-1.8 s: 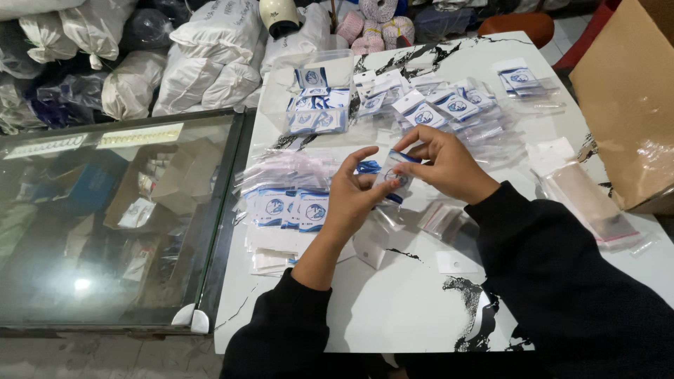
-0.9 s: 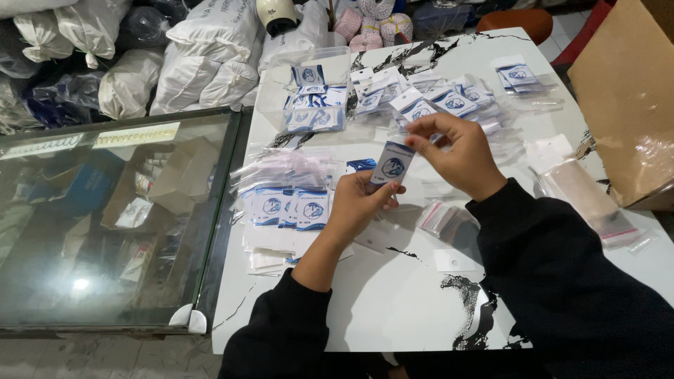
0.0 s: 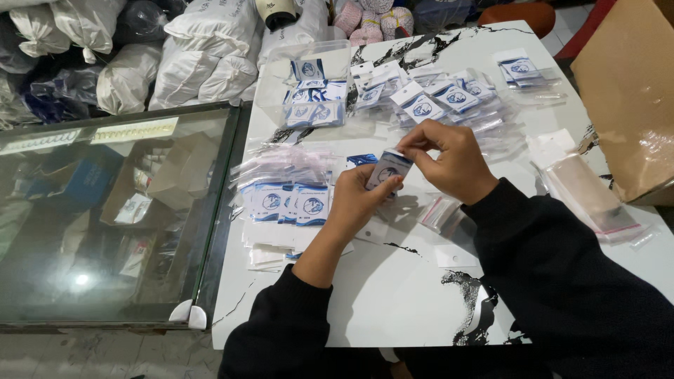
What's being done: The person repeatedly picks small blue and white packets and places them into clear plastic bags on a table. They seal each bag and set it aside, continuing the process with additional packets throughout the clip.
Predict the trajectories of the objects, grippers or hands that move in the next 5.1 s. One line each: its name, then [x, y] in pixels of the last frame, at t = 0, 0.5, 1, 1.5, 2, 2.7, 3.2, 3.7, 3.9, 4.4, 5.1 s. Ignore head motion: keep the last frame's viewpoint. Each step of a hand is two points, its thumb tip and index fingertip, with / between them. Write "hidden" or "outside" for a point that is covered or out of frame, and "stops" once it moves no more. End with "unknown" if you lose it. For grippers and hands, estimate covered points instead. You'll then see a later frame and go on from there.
blue and white packet in clear bag: [388, 174] [383, 179] [380, 186] [386, 197] [389, 197] [411, 148] stops
blue and white packet: hidden hidden hidden hidden hidden hidden hidden hidden hidden [374, 185] [379, 172]
clear plastic bag with white header: hidden hidden hidden hidden hidden [461, 229] [461, 229] [460, 228] [436, 212] [358, 179] [366, 185]
left hand: [405, 180]/[395, 178] [404, 174]/[394, 186] [403, 175]/[398, 181] [411, 194]/[403, 169] [423, 203]/[397, 147] [353, 148]/[353, 137] [354, 148]/[351, 137] [394, 173]/[396, 170] [412, 190]/[414, 188] [350, 154]/[356, 139] [361, 150]/[366, 150]
right hand: [403, 147]/[404, 145] [398, 152]/[398, 149] [399, 148]/[399, 146] [401, 145]/[401, 145] [387, 186]/[389, 138] [471, 86]/[480, 61] [442, 214]/[427, 190] [438, 207]/[446, 201] [401, 172]/[400, 163] [387, 195]/[385, 171] [388, 180]/[390, 173]

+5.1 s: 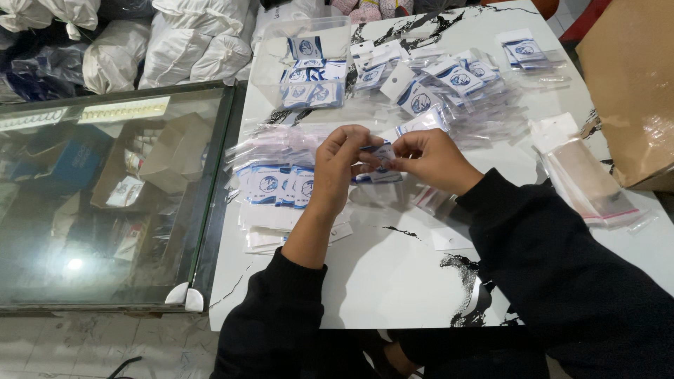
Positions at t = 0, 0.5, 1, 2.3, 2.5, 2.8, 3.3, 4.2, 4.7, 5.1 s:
blue and white packet: [379, 156] [407, 128] [411, 125] [399, 146] [394, 154] [396, 146] [389, 156] [387, 157] [385, 168] [390, 177]
clear plastic bag with white header: [366, 168] [364, 174] [367, 180] [379, 185] [378, 189] [381, 181] [379, 182] [377, 184] [379, 189] [383, 190]
left hand: [362, 132]/[367, 132] [362, 137]/[373, 134] [371, 136]/[378, 131] [394, 156]/[376, 132] [397, 160]/[382, 136] [402, 162]/[389, 138] [395, 154]/[390, 153] [402, 161]/[395, 155] [404, 163]/[397, 154] [410, 174]/[406, 150]
right hand: [389, 164]/[390, 157] [410, 123]/[408, 118] [413, 125]/[416, 106] [409, 139]/[404, 115] [402, 145]/[390, 121] [406, 136]/[405, 118] [396, 141]/[400, 132] [405, 132]/[405, 129] [407, 127]/[401, 134] [411, 123]/[403, 138]

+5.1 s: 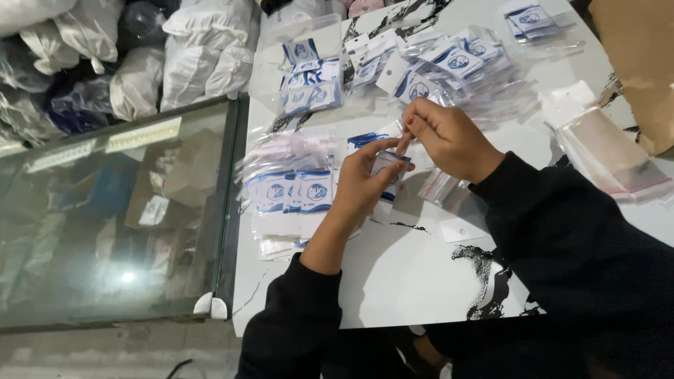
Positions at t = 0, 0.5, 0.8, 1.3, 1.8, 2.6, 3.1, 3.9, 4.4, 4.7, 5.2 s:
blue and white packet: [389, 174] [398, 170] [437, 76] [433, 70] stops
clear plastic bag with white header: [384, 187] [392, 180] [422, 81] [421, 68] stops
blue and white packet: hidden hidden [370, 156] [370, 156] [370, 156] [370, 156] [370, 156] [370, 158] [379, 160] [386, 126] [400, 122]
clear plastic bag with white header: hidden hidden [467, 202] [467, 202] [467, 202] [439, 213] [399, 172] [351, 183] [355, 188] stops
left hand: [411, 167]/[405, 144] [406, 169]/[389, 130] [345, 130]/[333, 114] [358, 135]/[349, 120] [444, 198]/[436, 189] [365, 143]/[365, 132] [380, 139]/[406, 147] [328, 126]/[345, 123] [350, 131]/[357, 125] [369, 137]/[372, 134] [376, 145]/[375, 138]
right hand: [405, 117]/[399, 133] [405, 150]/[393, 119] [473, 66]/[480, 34] [453, 70]/[464, 42] [451, 82]/[448, 77] [414, 210]/[411, 185] [388, 150]/[388, 139] [386, 167]/[382, 164] [392, 147]/[382, 139] [403, 128]/[407, 108] [420, 104]/[418, 90]

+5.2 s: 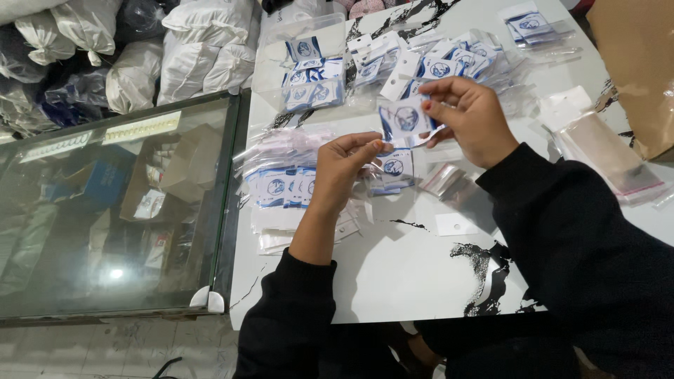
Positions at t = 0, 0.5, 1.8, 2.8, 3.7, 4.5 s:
blue and white packet: [406, 119] [406, 119] [393, 157] [392, 169] [417, 97] [472, 62]
clear plastic bag with white header: [361, 183] [361, 185] [381, 184] [385, 184] [406, 100] [471, 72]
clear plastic bag with white header: [458, 193] [458, 193] [458, 193] [458, 193] [458, 193] [465, 220]
left hand: [380, 142]/[379, 136] [387, 145]/[383, 140] [400, 153]/[394, 147] [411, 171]/[399, 157] [374, 135]/[360, 117] [443, 186]/[447, 171]
right hand: [425, 104]/[422, 90] [422, 103]/[425, 89] [401, 139]/[401, 131] [411, 140]/[404, 136] [453, 85]/[475, 59] [489, 69]/[496, 52]

